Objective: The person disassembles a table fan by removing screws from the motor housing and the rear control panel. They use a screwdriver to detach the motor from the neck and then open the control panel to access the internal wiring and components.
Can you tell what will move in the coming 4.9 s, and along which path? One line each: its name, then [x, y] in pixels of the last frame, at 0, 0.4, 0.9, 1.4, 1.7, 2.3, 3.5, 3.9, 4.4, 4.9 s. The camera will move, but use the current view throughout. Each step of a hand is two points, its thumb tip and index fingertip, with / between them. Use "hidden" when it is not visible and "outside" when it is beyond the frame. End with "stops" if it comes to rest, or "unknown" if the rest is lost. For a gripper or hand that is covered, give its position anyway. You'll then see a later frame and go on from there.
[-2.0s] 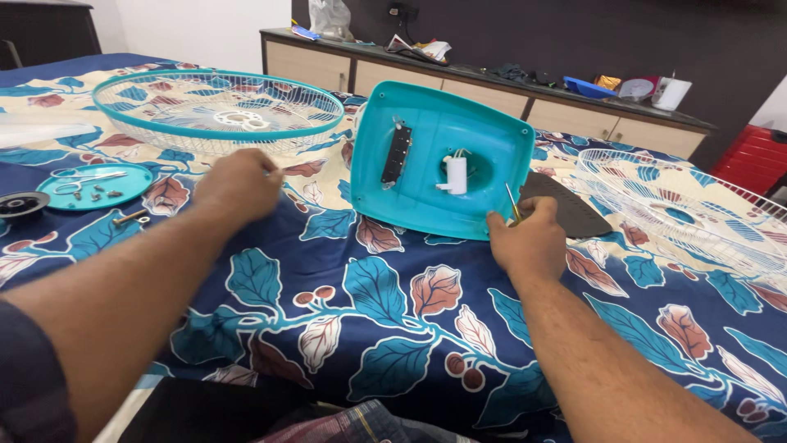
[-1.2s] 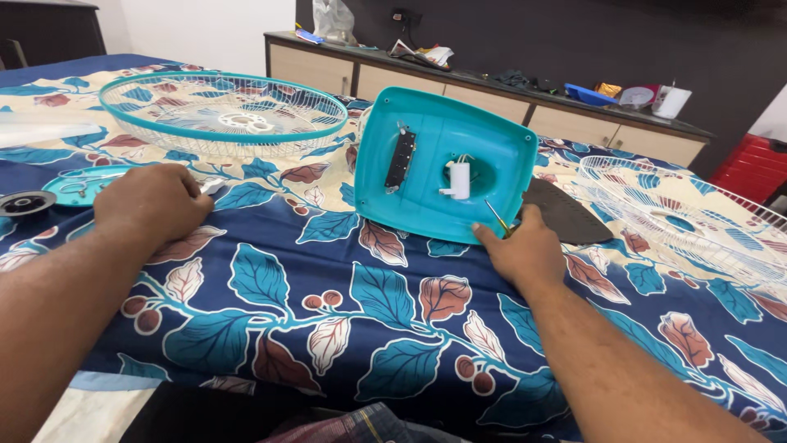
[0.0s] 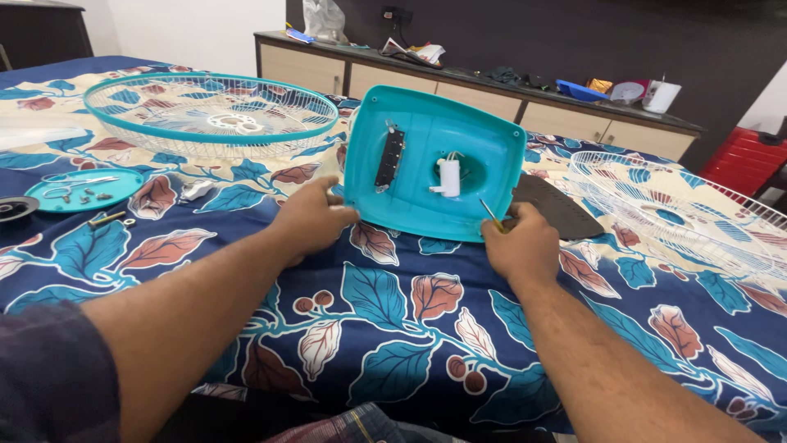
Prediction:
yellow-handled screwdriver: [498, 224] [499, 226] [553, 189] [405, 213] [398, 218] [396, 205] [388, 214] [397, 210] [395, 204] [394, 199]
white cylindrical capacitor: [450, 178] [450, 178] [450, 178] [450, 178] [450, 178] [450, 178] [450, 178] [450, 178] [445, 184] [439, 206]
left hand: [355, 217]/[335, 177] [358, 225]/[340, 176] [352, 217]/[324, 167] [395, 256]/[389, 207] [391, 239]/[392, 207] [386, 222]/[377, 205] [379, 233]/[366, 216] [389, 221]/[376, 226] [382, 199]/[395, 219] [395, 200]/[365, 210]
right hand: [489, 222]/[507, 213] [489, 226]/[506, 219] [538, 203]/[549, 180] [397, 197]/[398, 200] [399, 200]/[397, 211] [469, 193]/[517, 185] [454, 204]/[473, 202] [472, 206]/[484, 193] stops

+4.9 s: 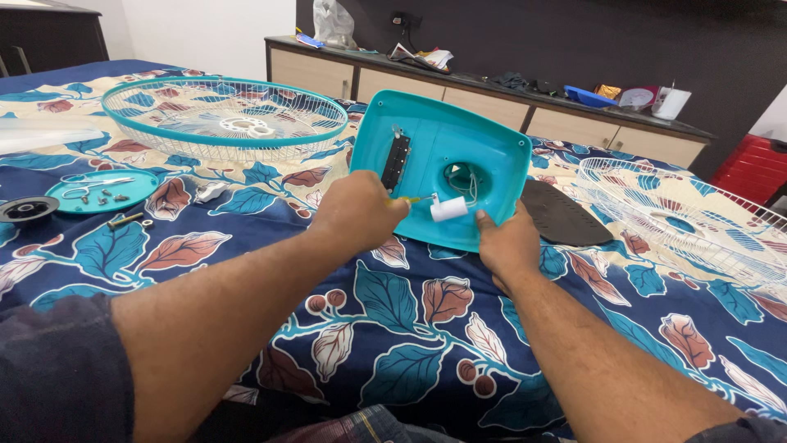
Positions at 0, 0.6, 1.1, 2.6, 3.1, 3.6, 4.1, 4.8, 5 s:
yellow-handled screwdriver: [405, 202] [411, 211] [413, 213] [410, 226] [405, 242] [412, 235] [418, 228] [418, 226] [422, 232]
left hand: [406, 203]/[376, 213] [415, 221]/[400, 232] [419, 200]/[429, 218] [419, 206]/[423, 222] [423, 212]/[418, 226] [434, 220]/[425, 229] [420, 205]/[428, 217] [436, 200]/[433, 211] [435, 206]/[436, 214]

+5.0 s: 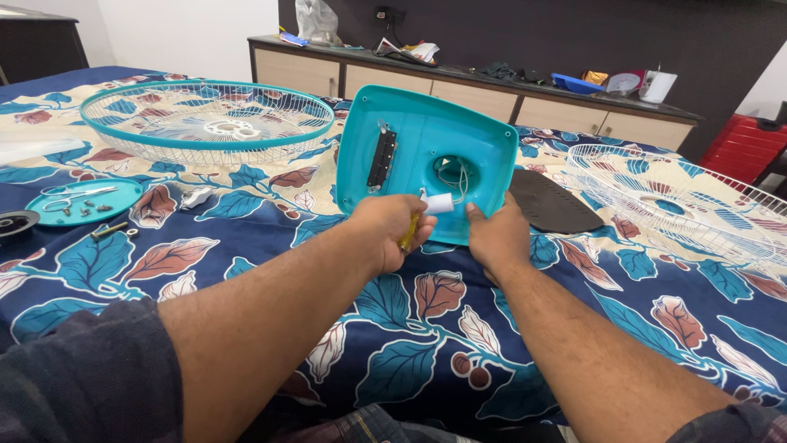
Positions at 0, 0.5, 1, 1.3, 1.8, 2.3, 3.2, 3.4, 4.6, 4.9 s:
yellow-handled screwdriver: [411, 229] [405, 243] [415, 179] [426, 186] [427, 186] [400, 217] [398, 209] [399, 210] [373, 192] [226, 180]
white cylindrical capacitor: [437, 203] [438, 205] [438, 205] [438, 205] [441, 198] [436, 203] [423, 222] [423, 219] [425, 229] [423, 229]
left hand: [422, 202]/[423, 210] [416, 187]/[418, 202] [419, 191]/[415, 192] [425, 199]/[413, 191] [420, 198]/[407, 189] [412, 185]/[416, 206] [413, 215]/[398, 223] [414, 219]/[398, 225] [384, 210]/[373, 213] [242, 196]/[233, 191]
right hand: [470, 207]/[484, 197] [472, 205]/[484, 195] [469, 210]/[482, 198] [468, 210]/[482, 197] [468, 209]/[481, 198] [468, 210]/[482, 199] [418, 233]/[420, 213] [419, 230]/[426, 212] [427, 237]/[430, 222] [424, 237]/[429, 224]

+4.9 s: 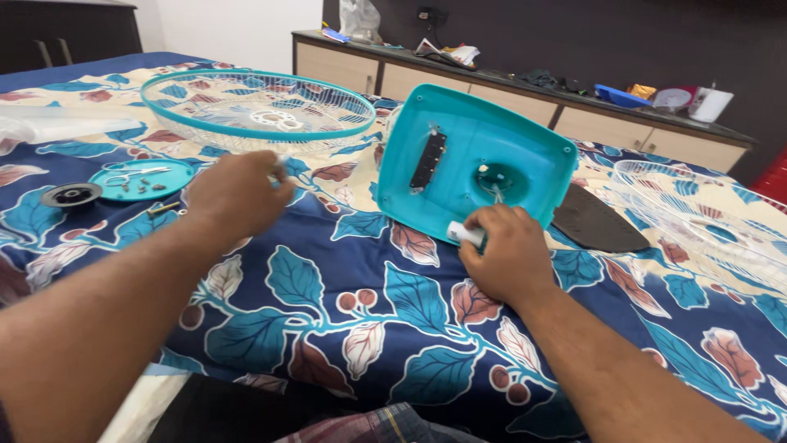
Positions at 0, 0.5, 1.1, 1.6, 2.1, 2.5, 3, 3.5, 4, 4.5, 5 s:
yellow-handled screwdriver: [275, 170] [209, 185] [210, 187] [210, 186] [258, 171] [363, 201] [370, 213] [369, 184] [377, 195] [380, 199] [397, 198]
white cylindrical capacitor: [465, 234] [459, 232] [461, 235] [461, 235] [453, 234] [459, 234] [473, 237] [467, 233] [512, 197] [516, 222] [429, 274]
left hand: [289, 186]/[280, 181] [219, 198]/[214, 181] [219, 203]/[208, 190] [221, 197]/[208, 181] [276, 189]/[262, 169] [373, 218]/[361, 185] [373, 224]/[364, 175] [380, 199]/[374, 183] [388, 207]/[383, 188] [391, 212]/[379, 179] [406, 206]/[396, 191]
right hand: [465, 242]/[471, 229] [441, 237]/[448, 228] [242, 243]/[249, 202] [267, 235]/[276, 217] [432, 242]/[445, 212] [458, 246]/[455, 220] [481, 233]/[477, 213] [461, 251]/[464, 220] [496, 210]/[515, 192] [492, 220]/[504, 218] [439, 263]/[429, 229]

